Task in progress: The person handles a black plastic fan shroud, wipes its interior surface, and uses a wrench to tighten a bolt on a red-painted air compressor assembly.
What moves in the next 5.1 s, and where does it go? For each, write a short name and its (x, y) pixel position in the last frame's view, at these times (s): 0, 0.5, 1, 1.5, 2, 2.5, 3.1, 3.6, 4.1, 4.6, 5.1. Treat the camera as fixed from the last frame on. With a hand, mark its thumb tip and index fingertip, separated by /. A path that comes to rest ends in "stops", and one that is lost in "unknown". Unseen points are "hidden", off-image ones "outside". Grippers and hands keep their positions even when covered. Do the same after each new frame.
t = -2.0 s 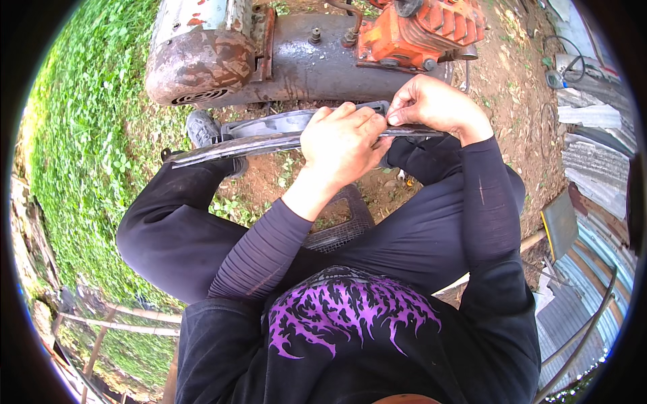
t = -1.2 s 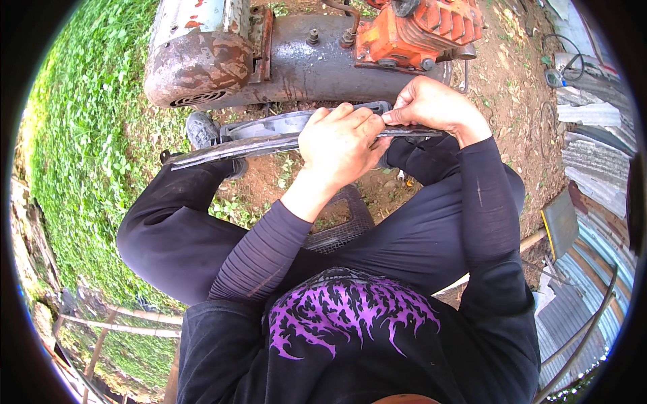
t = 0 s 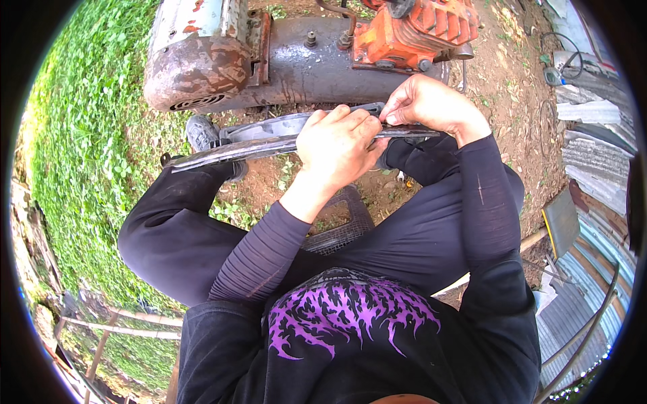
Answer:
black plastic fan shroud: (293, 140) (295, 141) (295, 142) (296, 141) (293, 138) (284, 140) (284, 148) (283, 145) (287, 156) (315, 154) (316, 158)
left hand: (383, 140)/(371, 132) (383, 140)/(372, 134) (383, 141)/(374, 132) (383, 140)/(374, 132) (377, 134)/(370, 124) (333, 104)/(316, 110) (320, 113)/(339, 115) (357, 141)/(358, 122) (373, 158)/(364, 143) (389, 146)/(388, 140) (379, 146)/(381, 145)
right hand: (389, 120)/(385, 118) (393, 120)/(390, 121) (391, 125)/(386, 121) (394, 123)/(386, 115) (397, 138)/(390, 114) (394, 123)/(384, 104) (398, 138)/(384, 119) (395, 137)/(390, 122) (397, 157)/(402, 146) (394, 157)/(402, 151) (395, 165)/(398, 156)

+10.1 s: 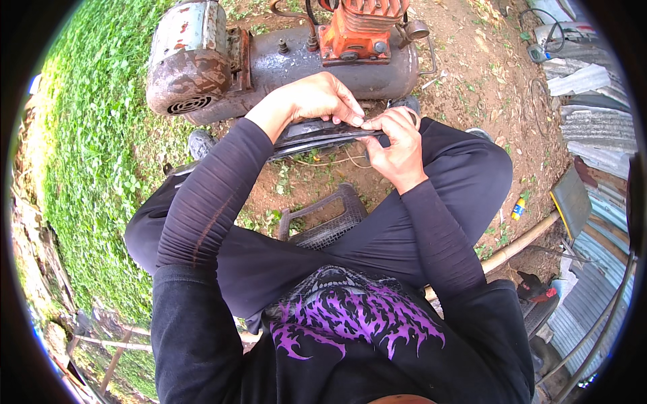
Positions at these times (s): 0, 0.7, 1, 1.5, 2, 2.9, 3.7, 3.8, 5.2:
black plastic fan shroud: (293, 140) (292, 140) (293, 139) (292, 140) (293, 140) (294, 143) (295, 145) (295, 145) (272, 144)
left hand: (357, 125)/(356, 117) (354, 120)/(358, 111) (357, 118)/(357, 111) (354, 119)/(354, 109) (358, 118)/(352, 107) (361, 117)/(348, 103) (360, 120)/(342, 104) (360, 119)/(342, 104) (331, 134)/(345, 118)

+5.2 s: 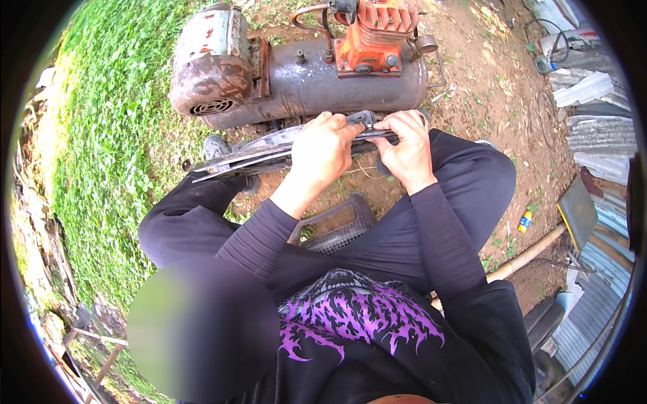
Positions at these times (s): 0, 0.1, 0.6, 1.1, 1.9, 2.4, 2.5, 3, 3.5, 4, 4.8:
black plastic fan shroud: (289, 149) (288, 150) (295, 149) (309, 147) (310, 148) (310, 151) (311, 151) (310, 151) (312, 150) (312, 148) (297, 127)
left hand: (345, 142)/(359, 127) (346, 142)/(359, 127) (361, 125)/(355, 122) (371, 125)/(350, 130) (364, 126)/(357, 126) (370, 128)/(361, 132) (369, 128)/(361, 132) (367, 130)/(357, 134) (365, 129)/(354, 132) (362, 129)/(352, 132) (269, 164)/(271, 153)
right hand: (376, 139)/(382, 130) (378, 139)/(382, 130) (377, 141)/(383, 133) (374, 139)/(384, 134) (374, 140)/(385, 134) (376, 144)/(385, 139) (376, 144)/(386, 138) (378, 146)/(387, 140) (377, 143)/(384, 137) (374, 141)/(385, 137) (363, 92)/(372, 73)

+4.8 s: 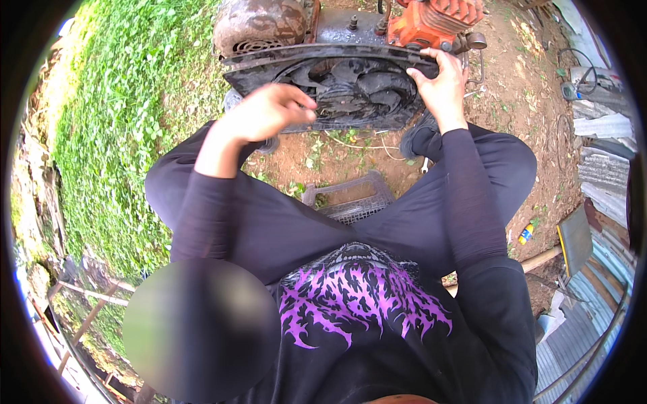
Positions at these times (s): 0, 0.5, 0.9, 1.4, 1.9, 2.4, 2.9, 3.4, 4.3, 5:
black plastic fan shroud: (336, 89) (334, 84) (334, 84) (334, 84) (324, 83) (331, 87) (328, 91) (327, 92) (323, 98) (338, 108)
left hand: (307, 118)/(308, 108) (312, 156)/(309, 156) (343, 179)/(339, 181) (350, 186)/(346, 188) (322, 135)/(311, 138) (283, 100)/(281, 95) (281, 72)/(275, 70) (284, 71)/(279, 67) (273, 91)/(249, 78) (268, 119)/(256, 111)
right hand: (409, 69)/(422, 54) (426, 69)/(420, 64) (419, 99)/(414, 102) (402, 111)/(399, 112) (318, 66)/(313, 46) (300, 63)/(303, 50) (303, 62)/(311, 50) (304, 64)/(311, 51) (303, 82)/(306, 72) (304, 111)/(302, 101)

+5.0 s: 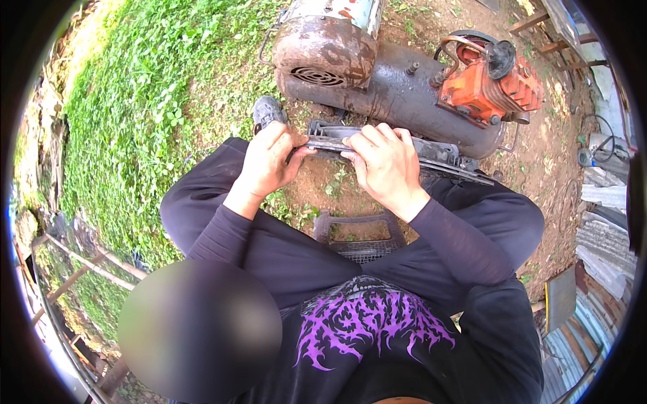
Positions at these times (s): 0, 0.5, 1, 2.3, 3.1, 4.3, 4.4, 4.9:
black plastic fan shroud: (379, 154) (379, 155) (377, 169) (371, 135) (378, 147) (371, 158) stops
left hand: (310, 151)/(302, 141) (311, 150)/(307, 136) (305, 168)/(300, 152) (319, 118)/(308, 112) (321, 145)/(327, 140) (317, 163)/(323, 155) (317, 162)/(324, 154) (315, 158)/(304, 153)
right hand: (351, 155)/(352, 145) (354, 153)/(352, 141) (353, 169)/(352, 160) (346, 102)/(352, 102) (340, 140)/(341, 136) (336, 152)/(333, 147) stops

